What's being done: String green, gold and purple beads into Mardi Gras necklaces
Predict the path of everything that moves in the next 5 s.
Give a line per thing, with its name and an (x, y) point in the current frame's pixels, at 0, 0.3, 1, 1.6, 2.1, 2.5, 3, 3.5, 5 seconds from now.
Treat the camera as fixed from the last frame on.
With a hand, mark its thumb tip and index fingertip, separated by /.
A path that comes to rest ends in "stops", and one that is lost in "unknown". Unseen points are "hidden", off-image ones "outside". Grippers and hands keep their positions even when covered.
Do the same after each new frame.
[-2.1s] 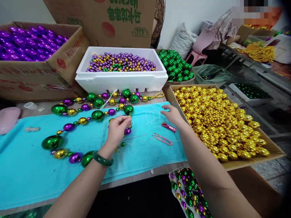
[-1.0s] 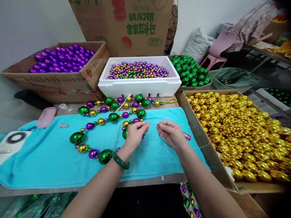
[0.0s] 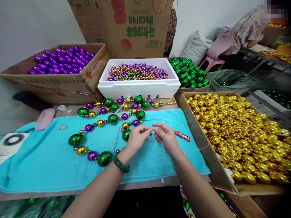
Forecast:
thin white thread: (153, 129) (153, 129) (148, 134) (150, 132) (148, 130) stops
left hand: (153, 129)/(153, 131) (155, 130)/(154, 132) (150, 133)/(149, 136) (150, 132)/(149, 135) (146, 127)/(146, 130) (144, 128)/(144, 129) (145, 129)/(145, 130) (149, 130)/(148, 133) (147, 130)/(148, 132)
right hand: (153, 128)/(152, 127) (153, 128)/(154, 130) (151, 136)/(146, 138) (152, 132)/(151, 134) (149, 132)/(148, 134) (154, 127)/(154, 125) (148, 129)/(148, 131) (147, 129)/(151, 134) (150, 127)/(160, 133)

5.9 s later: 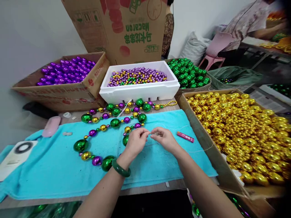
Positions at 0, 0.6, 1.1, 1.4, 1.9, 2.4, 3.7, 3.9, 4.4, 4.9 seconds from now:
red lighter: (185, 137) (185, 137) (185, 137) (185, 137) (185, 137) (185, 137) (170, 137) (158, 137) (161, 133) (163, 139)
thin white thread: (150, 133) (148, 130) (147, 130) (150, 131) (157, 136) (153, 135) (155, 134) (150, 136) (152, 135) (153, 132)
left hand: (149, 133)/(150, 136) (146, 130)/(146, 131) (146, 132)/(149, 131) (147, 135)/(150, 133) (150, 137)/(154, 136) (151, 139)/(153, 136) (150, 136)/(150, 138) (151, 136)/(150, 138) (149, 136)/(149, 138) (149, 134)/(148, 136)
right hand: (151, 135)/(151, 134) (147, 129)/(149, 132) (147, 134)/(146, 126) (153, 129)/(151, 130) (164, 140)/(162, 134) (156, 137)/(153, 138) (166, 138)/(163, 135) (149, 138)/(149, 140) (154, 133)/(154, 133) (163, 131)/(157, 142)

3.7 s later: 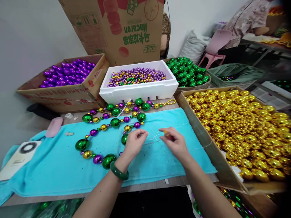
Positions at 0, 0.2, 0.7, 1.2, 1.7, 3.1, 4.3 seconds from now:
red lighter: (168, 134) (156, 135) (159, 131) (161, 137) (159, 133) (159, 132) (159, 139)
right hand: (164, 135)/(161, 132) (148, 136)/(148, 137) (153, 131)/(153, 131) (161, 129)/(156, 140) (150, 135)/(150, 130) (151, 132)/(152, 135) (160, 131)/(154, 141)

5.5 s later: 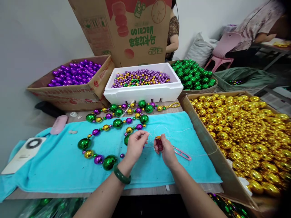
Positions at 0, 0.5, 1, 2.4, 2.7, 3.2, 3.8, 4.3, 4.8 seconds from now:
red lighter: (159, 144) (157, 144) (157, 143) (161, 137) stops
left hand: (150, 134)/(149, 135) (151, 134)/(150, 136) (152, 135)/(151, 137) (151, 138)/(153, 140) stops
right hand: (161, 134)/(154, 145) (158, 133)/(154, 144) (157, 132)/(153, 143) (153, 138)/(152, 136) (154, 137)/(152, 135) (152, 136)/(152, 137) (155, 136)/(156, 137) stops

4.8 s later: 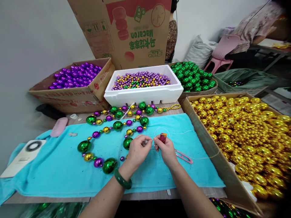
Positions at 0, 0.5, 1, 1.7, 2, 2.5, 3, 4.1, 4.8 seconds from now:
red lighter: (163, 139) (164, 139) (160, 147) (159, 146) (159, 145) (160, 145) (158, 145) (163, 139) (183, 140)
right hand: (154, 138)/(156, 141) (156, 139)/(158, 142) (163, 138)/(156, 149) (159, 136)/(155, 148) (160, 135)/(156, 146) (160, 135)/(156, 147) (159, 135)/(155, 146) (156, 138)/(155, 137) (179, 140)/(179, 139)

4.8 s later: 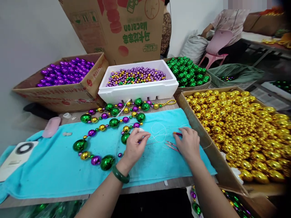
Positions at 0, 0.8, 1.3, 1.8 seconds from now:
thin white thread: (156, 133) (145, 128) (140, 125) (152, 129)
left hand: (149, 136)/(152, 135) (142, 128)/(143, 128) (134, 117)/(135, 117) (135, 141)/(137, 141)
right hand: (175, 134)/(175, 132) (143, 134)/(141, 129) (141, 136)/(139, 129) (154, 129)/(152, 127)

